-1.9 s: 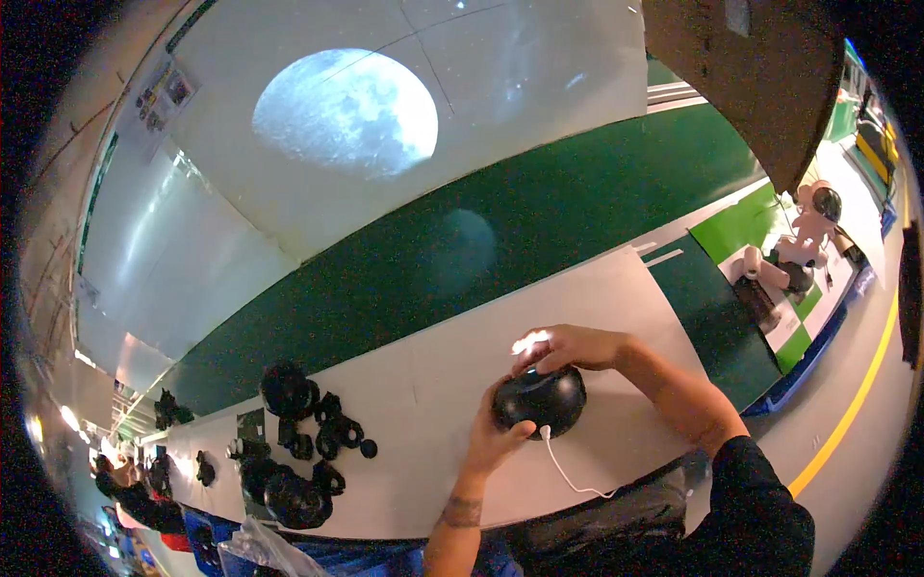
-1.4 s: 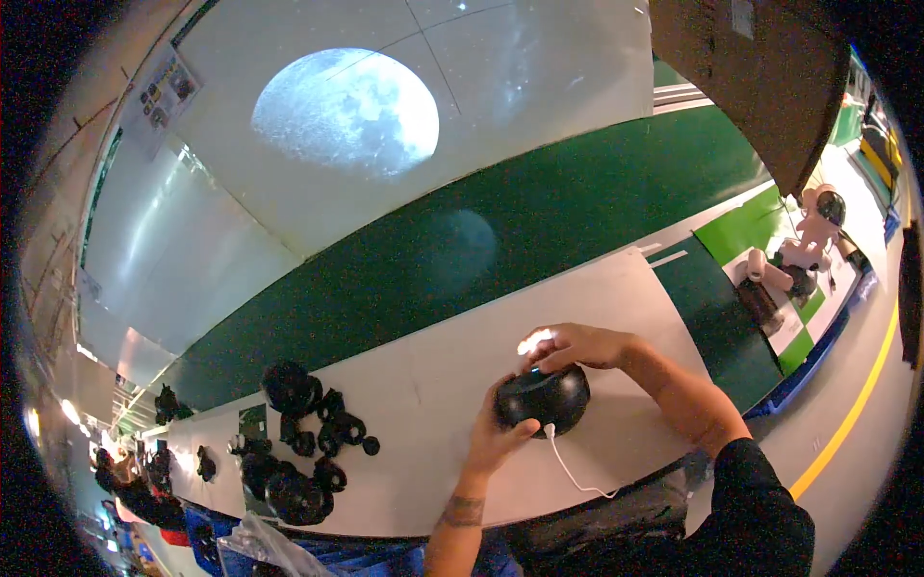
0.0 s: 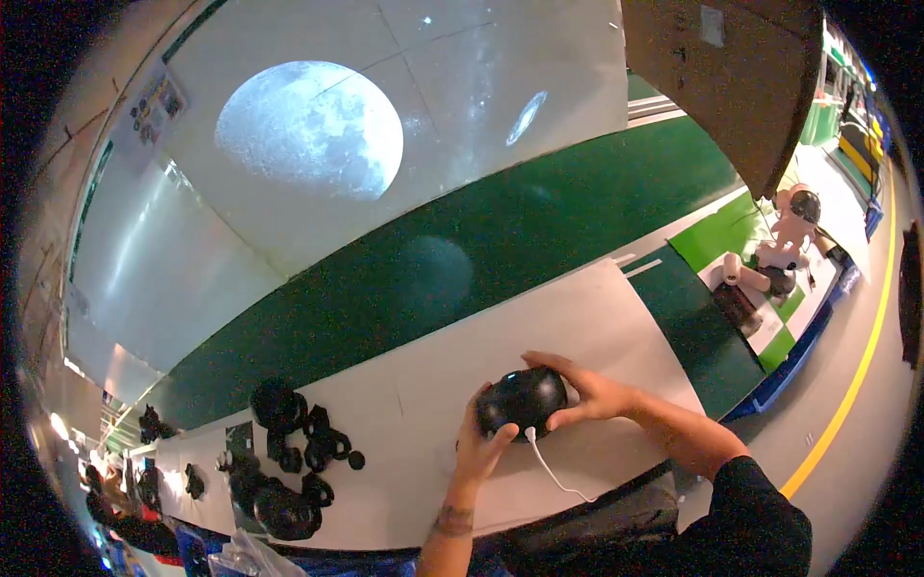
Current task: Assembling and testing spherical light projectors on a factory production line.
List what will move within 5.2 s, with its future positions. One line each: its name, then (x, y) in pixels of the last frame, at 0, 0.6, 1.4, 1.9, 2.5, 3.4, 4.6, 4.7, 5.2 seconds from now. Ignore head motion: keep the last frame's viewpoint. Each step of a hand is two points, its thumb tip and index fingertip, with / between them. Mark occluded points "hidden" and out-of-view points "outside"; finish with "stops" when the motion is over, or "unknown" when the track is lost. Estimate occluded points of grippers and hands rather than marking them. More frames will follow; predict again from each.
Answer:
black spherical projector: (523, 401) (521, 400) (521, 400) (525, 390) (517, 393) (393, 291) (350, 320) stops
white power cable: (553, 475) (559, 476) (557, 468) (557, 468) (554, 467) (586, 467) (578, 463) (578, 465) (586, 465)
left hand: (516, 425)/(487, 385) (518, 426)/(494, 388) (530, 452)/(489, 386) (532, 455)/(489, 384) (531, 446)/(491, 380) (409, 299)/(386, 280) (286, 380)/(248, 383) (284, 380)/(248, 384) (269, 388)/(235, 393)
right hand: (550, 430)/(531, 356) (543, 435)/(530, 429) (561, 426)/(538, 367) (561, 432)/(529, 370) (551, 442)/(544, 438) (548, 462)/(537, 457) (545, 461)/(533, 453) (548, 463)/(538, 454) (536, 460)/(520, 451)

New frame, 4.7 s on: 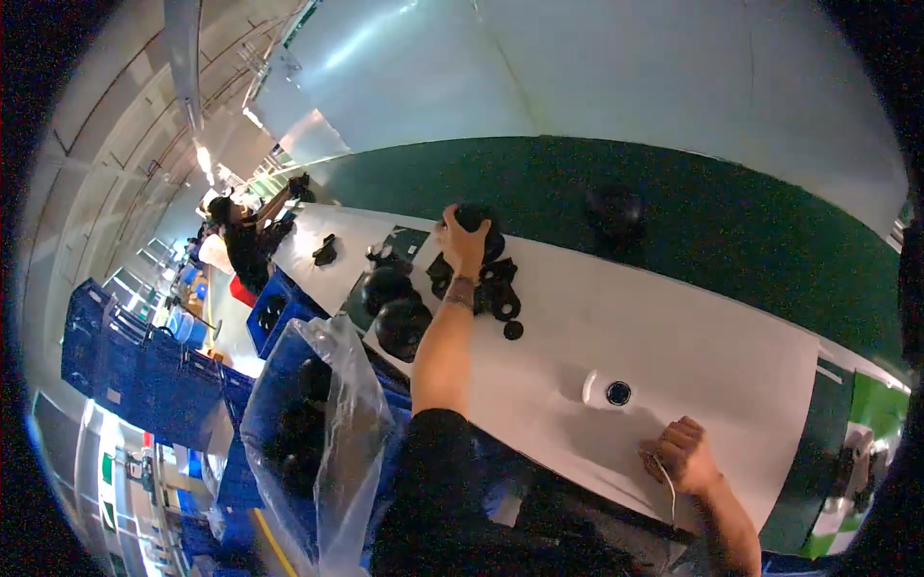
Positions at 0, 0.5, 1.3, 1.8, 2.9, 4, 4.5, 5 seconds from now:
black spherical projector: (474, 232) (476, 228) (697, 410) (690, 425) (702, 425) (699, 408) (688, 409) (683, 400)
white power cable: (670, 488) (674, 494) (729, 508) (726, 486) (693, 485) stops
white slide holder with round film: (609, 391) (609, 391) (609, 391) (609, 391) (609, 391) (632, 409) (640, 398) hidden
left hand: (490, 222)/(452, 205) (473, 221)/(435, 206) (669, 431)/(706, 364) (668, 453)/(711, 397) (678, 444)/(708, 383) (622, 419)/(634, 396) (643, 416)/(648, 356) (675, 429)/(677, 360)
right hand: (648, 463)/(650, 450) (645, 453)/(644, 437) (720, 457)/(724, 442) (708, 461)/(719, 451) (701, 460)/(731, 410) (679, 445)/(728, 416) (674, 448)/(722, 417) (667, 441)/(717, 403)

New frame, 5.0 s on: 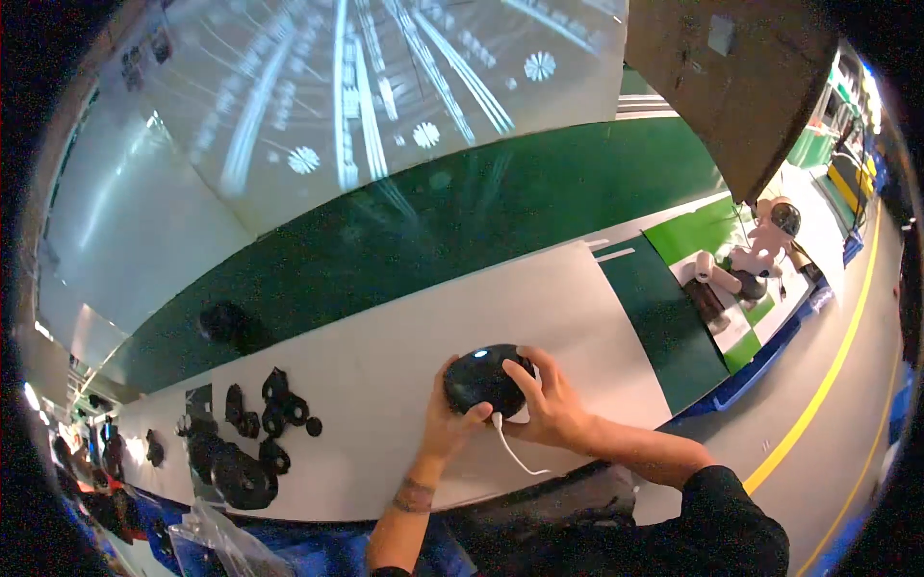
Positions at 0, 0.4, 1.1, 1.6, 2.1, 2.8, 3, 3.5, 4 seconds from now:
left hand: (493, 409)/(455, 356) (471, 384)/(467, 369) (472, 394)/(453, 350) stops
right hand: (501, 421)/(508, 364) (497, 421)/(508, 344) (525, 352)/(505, 324) (486, 348)/(475, 347) (484, 353)/(460, 345) (480, 354)/(464, 352) (485, 360)/(465, 355) (476, 353)/(463, 353) (478, 350)/(461, 348)

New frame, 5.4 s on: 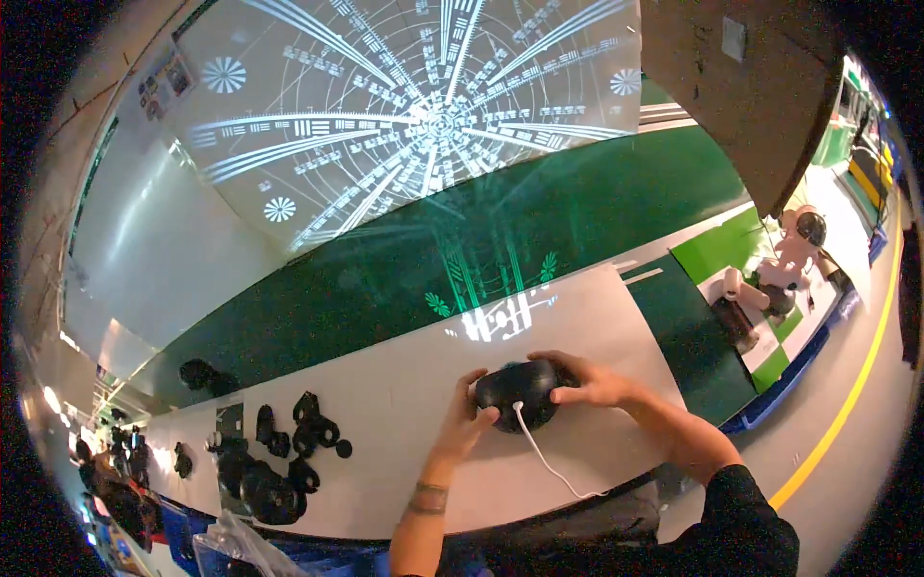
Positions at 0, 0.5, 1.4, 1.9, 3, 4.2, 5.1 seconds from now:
black spherical projector: (518, 395) (521, 394) (520, 398) (529, 413) (530, 424) (536, 398) (517, 429)
left hand: (493, 407)/(482, 368) (456, 389)/(453, 363) (490, 408)/(474, 369) (531, 462)/(504, 384) (519, 479)/(499, 386) (461, 434)/(438, 393) (523, 479)/(460, 402)
right hand: (551, 399)/(532, 358) (565, 360)/(545, 340) (559, 389)/(539, 351) (572, 445)/(537, 362) (571, 459)/(531, 370) (573, 434)/(540, 351) (565, 449)/(539, 370)

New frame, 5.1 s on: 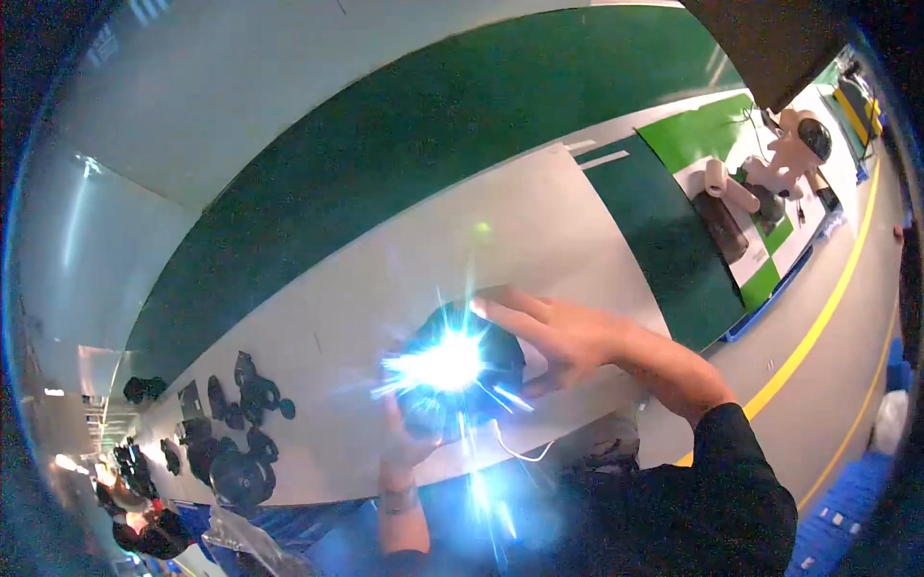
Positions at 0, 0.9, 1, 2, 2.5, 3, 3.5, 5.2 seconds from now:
black spherical projector: (462, 371) (464, 372) (464, 371) (474, 337) (446, 355) stops
white slide holder with round film: hidden hidden hidden hidden (413, 366) (421, 370) (390, 378) (366, 403)
black plastic slide tray: (253, 408) (253, 408) (253, 408) (253, 408) (253, 408) (253, 408) (253, 408) (237, 396)
small round black film disc: (287, 408) (287, 408) (287, 408) (287, 408) (287, 408) (287, 408) (287, 408) (237, 397)
left hand: (477, 435)/(389, 343) (482, 440)/(399, 340) (479, 435)/(406, 349) (447, 362)/(418, 318) (419, 372)/(414, 359) (438, 349)/(446, 360) (386, 380)/(390, 378) (255, 394)/(223, 376)
right hand: (523, 393)/(474, 302) (524, 397)/(458, 309) (523, 392)/(458, 316) (514, 360)/(482, 258) (469, 358)/(444, 325) (474, 364)/(453, 331) (474, 367)/(453, 347) (286, 377)/(254, 358)

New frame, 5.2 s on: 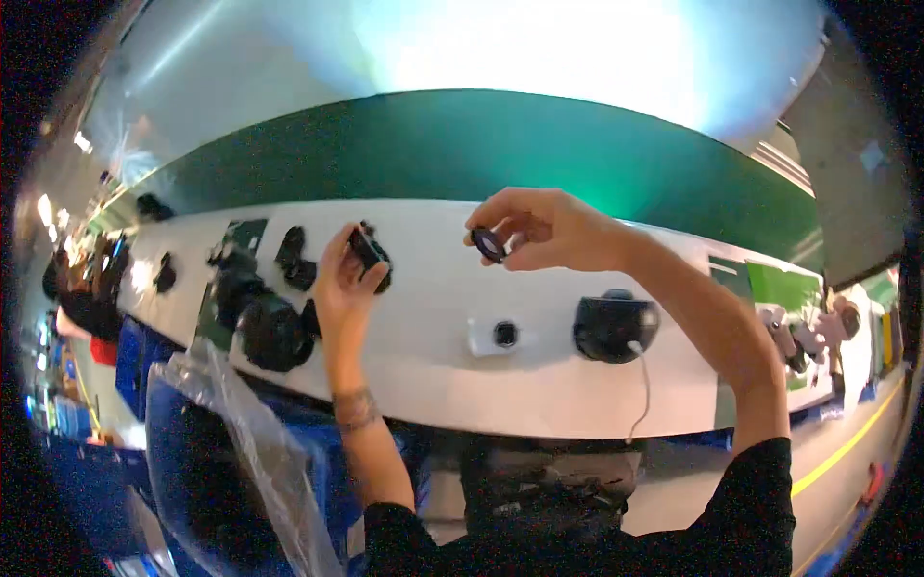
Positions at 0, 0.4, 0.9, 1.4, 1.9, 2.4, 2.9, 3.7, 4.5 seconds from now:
black plastic slide tray: (368, 252) (541, 251) (532, 260) (535, 263) (542, 265) (547, 266) (548, 270) (535, 308) (569, 323)
small round black film disc: (488, 244) (624, 227) (573, 244) (574, 247) (575, 250) (579, 250) (578, 249) (555, 298) hidden
left hand: (385, 264)/(357, 226) (519, 274)/(502, 211) (520, 292)/(498, 225) (522, 300)/(500, 226) (538, 310)/(508, 235) (541, 318)/(514, 238) (540, 325)/(518, 242) (524, 330)/(510, 286) (580, 338)/(565, 319)
right hand: (506, 264)/(473, 229) (614, 261)/(594, 212) (574, 278)/(551, 237) (573, 281)/(558, 242) (576, 283)/(576, 243) (582, 282)/(582, 243) (581, 284)/(579, 248) (638, 281)/(644, 234) (636, 336)/(641, 288)

